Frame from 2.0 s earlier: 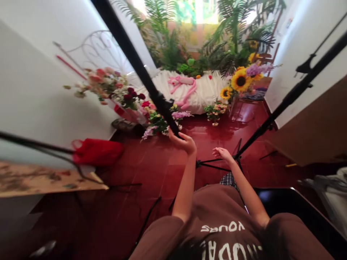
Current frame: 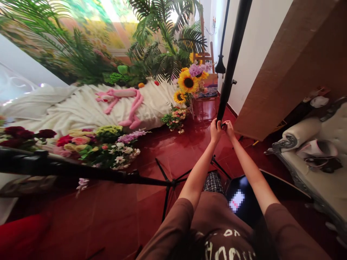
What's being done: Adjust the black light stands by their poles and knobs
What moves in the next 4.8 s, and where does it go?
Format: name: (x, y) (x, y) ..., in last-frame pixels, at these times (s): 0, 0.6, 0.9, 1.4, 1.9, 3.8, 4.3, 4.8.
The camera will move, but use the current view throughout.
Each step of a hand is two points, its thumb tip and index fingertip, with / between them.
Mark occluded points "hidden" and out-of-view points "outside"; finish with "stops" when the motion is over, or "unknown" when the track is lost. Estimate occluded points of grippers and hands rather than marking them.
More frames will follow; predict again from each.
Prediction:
black light stand with lamp head: (227, 87) (227, 87) (226, 87) (227, 88) (224, 99) (221, 111) hidden hidden
right hand: (226, 122)/(225, 123) (224, 122)/(223, 126) (224, 126)/(224, 124) (227, 106)/(228, 100) (216, 101)/(220, 96) (220, 123)/(220, 125) unknown

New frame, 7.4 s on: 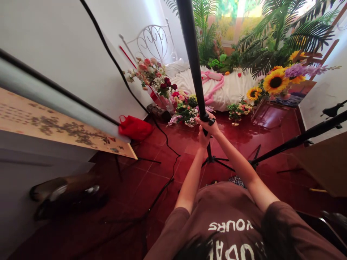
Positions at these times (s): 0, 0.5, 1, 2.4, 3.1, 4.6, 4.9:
black light stand with lamp head: (305, 136) (305, 136) (305, 136) (305, 136) (305, 136) outside outside
right hand: (194, 119)/(199, 119) (195, 121)/(200, 120) (209, 132)/(210, 126) (213, 135)/(213, 137) (213, 133)/(213, 140) (300, 161)/(293, 162) (315, 139)/(309, 144)

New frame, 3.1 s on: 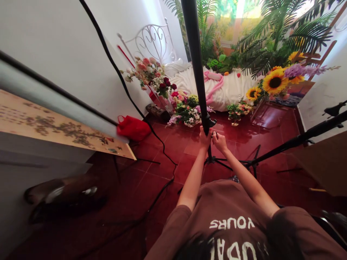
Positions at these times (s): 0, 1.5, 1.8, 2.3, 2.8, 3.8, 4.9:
black light stand with lamp head: (304, 137) (335, 124) (335, 123) (336, 122) (334, 122) outside outside
left hand: (211, 127)/(207, 127) (317, 138)/(313, 133) (316, 138)/(311, 135) (315, 137)/(311, 135) stops
right hand: (214, 132)/(214, 139) (301, 160)/(294, 161) (316, 138)/(309, 143) (311, 142)/(310, 140) (310, 144)/(313, 146) (334, 106)/(327, 108) (310, 135)/(310, 136)

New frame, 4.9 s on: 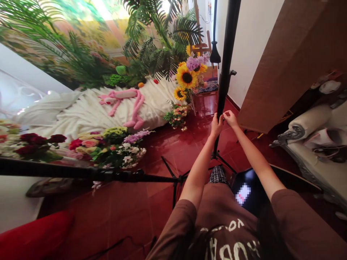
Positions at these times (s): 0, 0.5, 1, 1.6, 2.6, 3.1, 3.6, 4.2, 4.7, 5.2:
black light stand with lamp head: (224, 81) (225, 80) (225, 80) (225, 81) (219, 106) (216, 121) stops
black light stand: (106, 175) (106, 175) (106, 175) (106, 175) (101, 178) (99, 177) (100, 178) (99, 177) (60, 176) (38, 166)
left hand: (222, 114)/(222, 116) (223, 114)/(222, 116) (223, 115)/(222, 116) (203, 167)/(201, 169) (116, 177)/(123, 170) (119, 175)/(122, 171) (119, 176)/(124, 170) (120, 175)/(123, 171) (82, 179)/(100, 173) (59, 178)/(82, 169)
right hand: (223, 113)/(224, 114) (225, 112)/(226, 113) (229, 108)/(229, 116) (226, 109)/(228, 117) unknown

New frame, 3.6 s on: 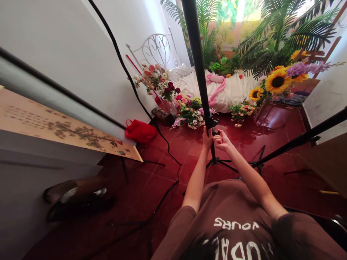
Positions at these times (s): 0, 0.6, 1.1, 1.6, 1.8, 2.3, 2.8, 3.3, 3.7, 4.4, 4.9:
black light stand with lamp head: (309, 135) (309, 135) (309, 135) (309, 135) (309, 135) (309, 135) (309, 135) (309, 135) outside outside outside
black light stand: (208, 121) (208, 120) (207, 107) (205, 97) stops
left hand: (210, 127)/(210, 126) (211, 127)/(210, 126) (208, 116)/(210, 118) (207, 108)/(210, 111) stops
right hand: (217, 130)/(222, 136) (223, 135)/(226, 137) (219, 141)/(217, 135) (218, 137)/(218, 131) (217, 134)/(218, 136) (217, 130)/(219, 140) (217, 130)/(219, 142) (258, 134)/(252, 142) (325, 137)/(311, 143) (312, 134)/(313, 140) (319, 139)/(315, 135)

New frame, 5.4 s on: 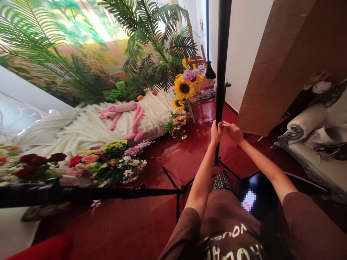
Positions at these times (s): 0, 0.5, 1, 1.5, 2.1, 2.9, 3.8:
black light stand with lamp head: (221, 91) (222, 91) (221, 97) (220, 115) (220, 117) (221, 113) (220, 114)
left hand: (220, 122)/(221, 124) (221, 122)/(221, 124) (223, 124)/(219, 120) (225, 127)/(219, 119) stops
right hand: (227, 129)/(222, 127) (224, 117)/(231, 105) (214, 101)/(219, 86) (212, 119)/(216, 105) (224, 133)/(225, 122) (222, 121)/(224, 119) (222, 119)/(221, 122)

